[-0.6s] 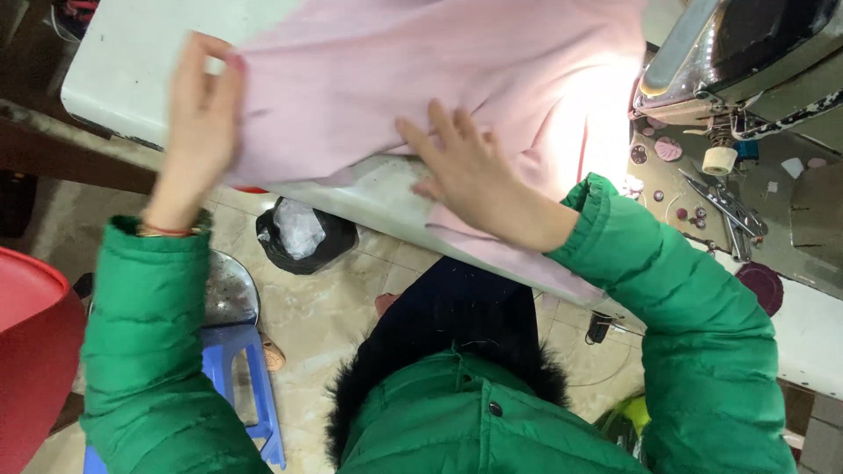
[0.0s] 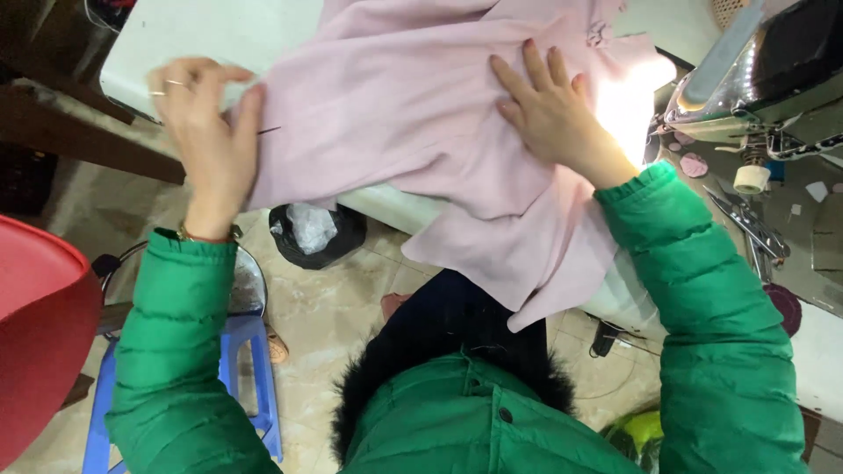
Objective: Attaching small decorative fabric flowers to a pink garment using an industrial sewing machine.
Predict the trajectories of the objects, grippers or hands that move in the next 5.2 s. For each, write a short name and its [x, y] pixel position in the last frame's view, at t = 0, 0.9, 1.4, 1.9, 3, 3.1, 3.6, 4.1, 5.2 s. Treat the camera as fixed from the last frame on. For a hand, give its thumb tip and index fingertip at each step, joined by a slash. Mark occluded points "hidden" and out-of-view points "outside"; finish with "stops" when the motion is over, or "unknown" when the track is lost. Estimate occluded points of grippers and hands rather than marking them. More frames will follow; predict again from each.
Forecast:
pink fabric flower: [693, 163] [693, 163] [693, 163] [693, 163] [693, 163] [693, 163] [693, 163] [672, 182] [507, 61]
left hand: [258, 88]/[248, 77] [137, 80]/[138, 94] [385, 109]/[382, 123] [410, 104]/[366, 35] [480, 223]/[485, 194] [478, 226]/[475, 208] [479, 233]/[475, 221] [463, 232]/[462, 224] [442, 239]/[442, 231]
right hand: [500, 102]/[496, 58] [505, 104]/[501, 58] [502, 124]/[506, 71] unknown

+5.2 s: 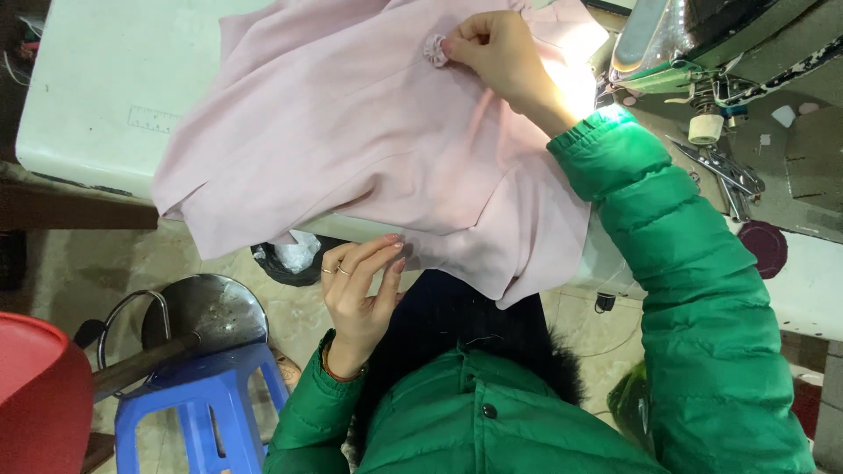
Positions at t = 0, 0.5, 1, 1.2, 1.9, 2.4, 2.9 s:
left hand: [400, 256]/[398, 248] [407, 257]/[405, 247] [409, 251]/[412, 244] [412, 252]/[414, 247] [414, 251]/[417, 248] [413, 251]/[416, 246] [478, 264]/[480, 241]
right hand: [446, 41]/[455, 57] [449, 45]/[459, 57] [511, 221]/[509, 212] [638, 184]/[628, 183] [625, 166]/[635, 164] [643, 102]/[665, 86] [540, 249]/[521, 231]

